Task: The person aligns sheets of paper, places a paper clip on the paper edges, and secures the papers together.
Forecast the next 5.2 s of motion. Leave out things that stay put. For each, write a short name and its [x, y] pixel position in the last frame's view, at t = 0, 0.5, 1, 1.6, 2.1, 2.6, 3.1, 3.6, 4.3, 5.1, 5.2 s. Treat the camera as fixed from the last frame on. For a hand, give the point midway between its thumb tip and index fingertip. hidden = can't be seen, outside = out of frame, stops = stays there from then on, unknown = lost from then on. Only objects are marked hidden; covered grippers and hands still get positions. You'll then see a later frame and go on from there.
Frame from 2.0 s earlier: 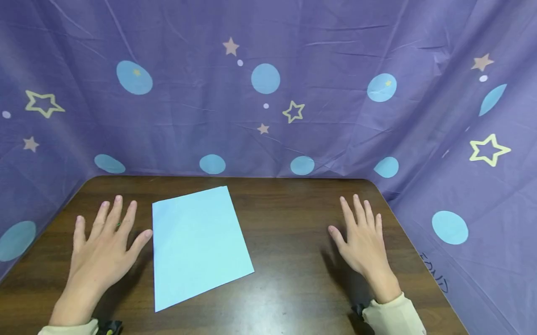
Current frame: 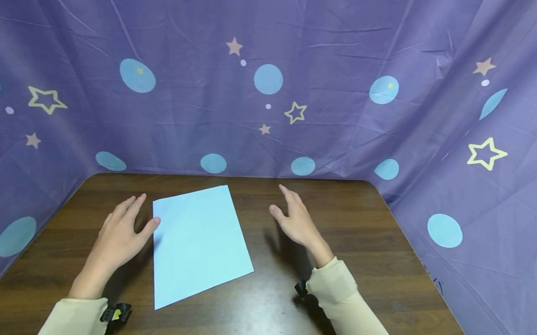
left hand: [145, 205] [148, 213] [145, 219] [147, 221] [147, 224] [147, 229] [150, 231] [153, 233] [152, 233] [160, 229] [161, 229]
right hand: [269, 194] [255, 202] [244, 208] [237, 211] [233, 214] [231, 213] [229, 209] [228, 210] [228, 211] [235, 212] [236, 212]

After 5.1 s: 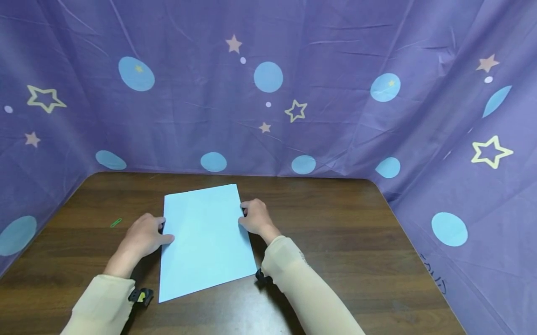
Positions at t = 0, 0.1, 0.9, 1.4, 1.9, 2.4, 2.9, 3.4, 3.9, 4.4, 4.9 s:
stack of light blue paper sheets: [206, 238] [207, 238] [217, 235] [225, 234] [230, 232] [237, 232] [243, 232] [251, 231] [255, 232] [260, 231] [263, 231]
left hand: [160, 228] [161, 228] [174, 224] [183, 222] [189, 220] [196, 219] [204, 218] [211, 217] [217, 217] [221, 217] [225, 217]
right hand: [235, 211] [237, 211] [247, 211] [255, 211] [259, 211] [265, 212] [272, 213] [278, 213] [283, 215] [287, 216] [290, 215]

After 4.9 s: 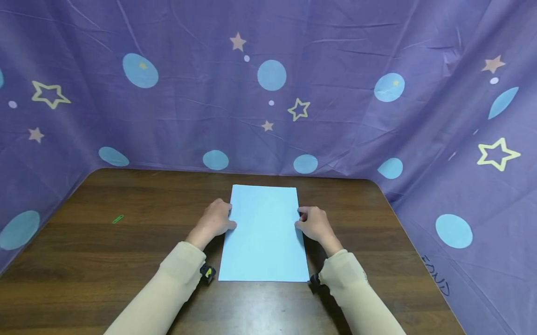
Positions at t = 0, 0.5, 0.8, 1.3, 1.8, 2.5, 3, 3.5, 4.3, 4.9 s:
right hand: [291, 215] [294, 216] [293, 216] [295, 217] [295, 217] [295, 216] [298, 219] [302, 223] stops

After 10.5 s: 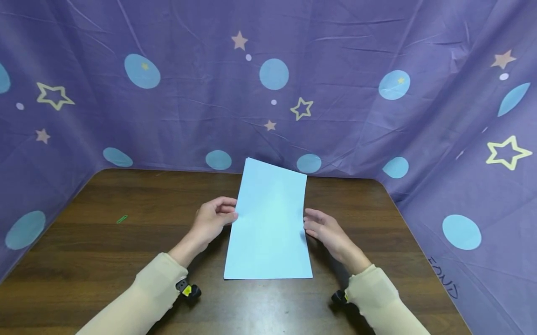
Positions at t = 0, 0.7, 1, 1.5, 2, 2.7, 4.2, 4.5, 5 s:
stack of light blue paper sheets: [270, 221] [268, 214] [267, 212] [265, 197] [265, 191] [265, 186] [264, 179] stops
left hand: [231, 209] [227, 203] [226, 202] [223, 190] [222, 186] [218, 180] [214, 180] stops
right hand: [299, 217] [297, 207] [297, 204] [299, 191] [299, 187] stops

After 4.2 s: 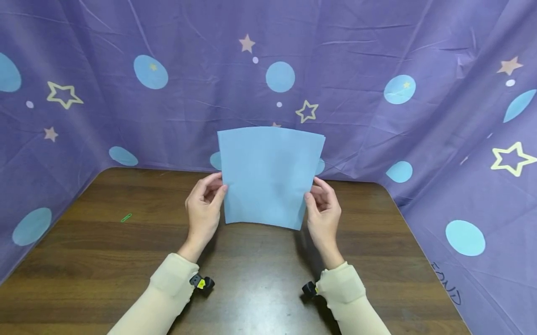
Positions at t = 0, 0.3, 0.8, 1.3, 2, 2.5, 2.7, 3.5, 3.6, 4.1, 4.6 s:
stack of light blue paper sheets: [268, 181] [268, 182] [267, 182] [267, 182] [267, 182] [267, 181] [267, 183] [267, 190] [266, 192] [266, 182] [265, 184]

